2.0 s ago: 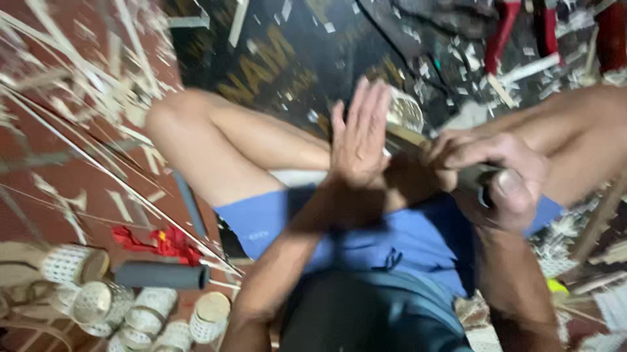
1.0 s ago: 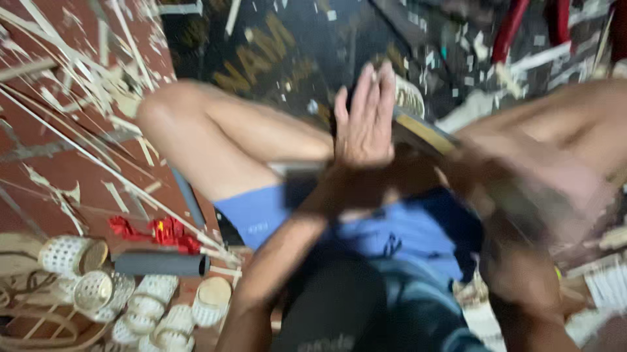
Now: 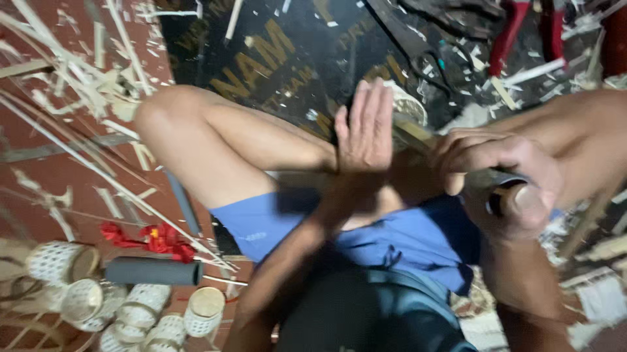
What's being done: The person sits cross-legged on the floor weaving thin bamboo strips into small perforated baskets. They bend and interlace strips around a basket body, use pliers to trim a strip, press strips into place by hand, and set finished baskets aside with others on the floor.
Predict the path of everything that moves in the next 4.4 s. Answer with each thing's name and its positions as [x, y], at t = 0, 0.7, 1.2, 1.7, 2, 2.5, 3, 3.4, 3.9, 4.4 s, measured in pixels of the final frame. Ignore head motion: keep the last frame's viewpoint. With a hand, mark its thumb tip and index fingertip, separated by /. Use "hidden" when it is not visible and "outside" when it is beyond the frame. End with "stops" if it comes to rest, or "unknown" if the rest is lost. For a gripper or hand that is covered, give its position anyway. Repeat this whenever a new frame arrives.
small perforated bamboo basket: [406, 108] [402, 114] [403, 110] [409, 104] [410, 111] [407, 115] [414, 116] [386, 92] [351, 79] [328, 92]
long gray plastic pipe with tape: [451, 161] [466, 181] [450, 158] [454, 162] [455, 160] [468, 159] [435, 172] outside outside outside
left hand: [383, 125]/[383, 90] [399, 162]/[391, 90] [381, 135]/[381, 86] [404, 116]/[392, 76] [390, 124]/[394, 80] [403, 162]/[391, 76] [391, 130]/[394, 78] [350, 103]/[363, 64] [279, 99]/[353, 67] [259, 88]/[336, 63]
right hand: [527, 195]/[465, 170] [550, 224]/[475, 192] [526, 225]/[478, 208] [489, 190]/[441, 176] [510, 196]/[456, 179] [546, 209]/[485, 190] [485, 191]/[437, 174] [544, 195]/[487, 174] outside outside

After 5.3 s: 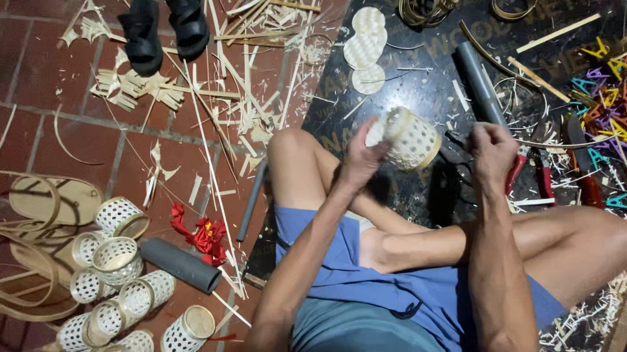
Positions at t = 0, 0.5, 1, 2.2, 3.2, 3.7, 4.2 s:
small perforated bamboo basket: [409, 139] [409, 158] [409, 161] [409, 162] [410, 167] [411, 165] [412, 173]
left hand: [388, 141]/[382, 118] [396, 152]/[393, 143] [389, 162]/[385, 152] [400, 152]/[414, 147] [400, 152]/[400, 138] [395, 155]/[392, 157] [396, 170]/[395, 152]
right hand: [474, 128]/[470, 129] [429, 151]/[427, 151] [429, 163]/[429, 161] [420, 148]/[421, 142] [446, 149]/[441, 146] [425, 151]/[425, 146] [435, 154]/[432, 150]

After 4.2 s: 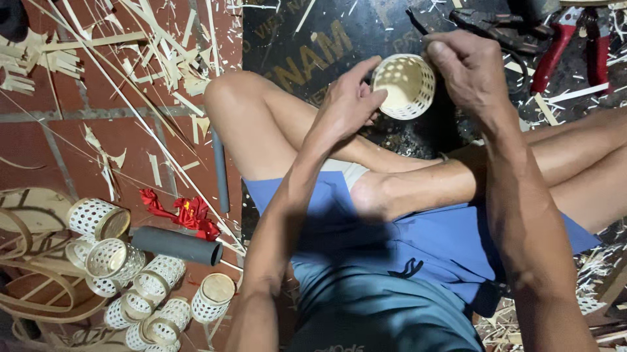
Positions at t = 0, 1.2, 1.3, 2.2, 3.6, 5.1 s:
small perforated bamboo basket: [404, 86] [406, 73] [409, 70] [412, 68] [368, 148] [375, 157]
left hand: [381, 87]/[376, 56] [379, 76]/[378, 64] [381, 78]/[381, 67] [383, 88]/[377, 63] [361, 155]/[358, 130] [373, 183]/[368, 180]
right hand: [434, 48]/[430, 42] [428, 80]/[425, 63] [430, 76]/[426, 55] [434, 76]/[438, 48] [382, 156]/[385, 103] [392, 183]/[413, 127]

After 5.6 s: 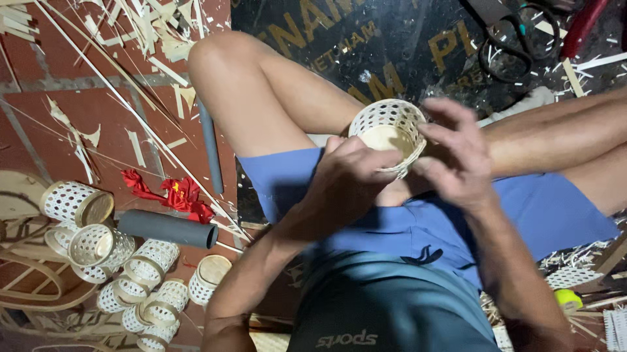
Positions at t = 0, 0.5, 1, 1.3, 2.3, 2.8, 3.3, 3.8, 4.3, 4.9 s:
small perforated bamboo basket: [388, 135] [419, 158] [448, 201] [457, 219] [496, 199] [520, 94] [431, 39] [432, 42] [439, 48] [433, 51]
left hand: [390, 177]/[400, 160] [398, 207]/[397, 191] [409, 246]/[406, 242] [420, 263]/[408, 258] [459, 240]/[451, 224] [449, 156]/[452, 136] [433, 87]/[430, 75] [439, 85]/[431, 75] [431, 98]/[436, 65] [386, 58]/[383, 48]
right hand: [409, 163]/[420, 121] [456, 188]/[444, 174] [473, 249]/[488, 238] [495, 261]/[494, 241] [490, 237]/[499, 218] [588, 73]/[573, 50] [445, 56]/[444, 57] [454, 41]/[453, 44] [480, 19]/[469, 28] [461, 23]/[456, 29]

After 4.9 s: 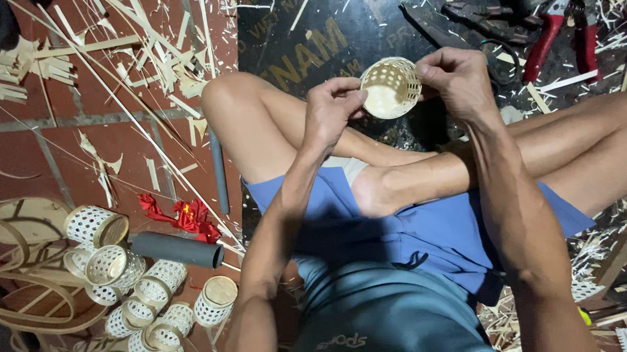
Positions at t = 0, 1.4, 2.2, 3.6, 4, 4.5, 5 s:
small perforated bamboo basket: [390, 88] [386, 60] stops
dark metal pliers: [488, 20] [488, 20] [476, 21] hidden [471, 21] [478, 1] [492, 1]
left hand: [363, 93]/[361, 85] [370, 80]/[371, 66] [389, 128]/[393, 136] outside outside outside outside
right hand: [418, 66]/[416, 70] [624, 18]/[621, 2] [506, 37]/[509, 17] [470, 35]/[477, 31] [468, 22]/[475, 28] [491, 28]/[478, 19] [497, 20]/[488, 14]

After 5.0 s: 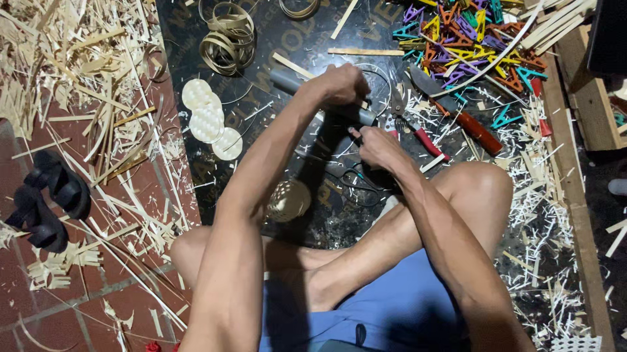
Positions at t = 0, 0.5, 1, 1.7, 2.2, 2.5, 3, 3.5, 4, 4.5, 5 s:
dark metal pliers: [357, 135] [350, 139] [309, 157] [306, 169] [300, 174] [301, 165] [303, 162] [333, 139] [323, 131] [302, 162] [307, 163]
flat curved bamboo strip: [312, 77] [298, 107] [280, 145] [278, 157] [273, 158] [249, 168] [246, 169] [276, 139] [177, 141] [267, 152] [272, 156]
left hand: [362, 101]/[372, 93] [335, 76]/[338, 63] [281, 147]/[289, 145] [277, 158]/[282, 161] [272, 159]/[276, 161] [274, 150]/[277, 147] [276, 152]/[277, 150] [249, 159]/[253, 157] [139, 151]/[142, 138] [266, 154]/[276, 146] [278, 155]/[284, 155]
right hand: [366, 144]/[362, 140] [364, 149]/[364, 144] [325, 180]/[314, 157] [328, 196]/[321, 188] [323, 200]/[314, 191] [317, 186]/[311, 167] [320, 186]/[320, 174] [340, 170]/[342, 162] [340, 159]/[334, 146] [325, 180]/[312, 149] [327, 185]/[323, 175]

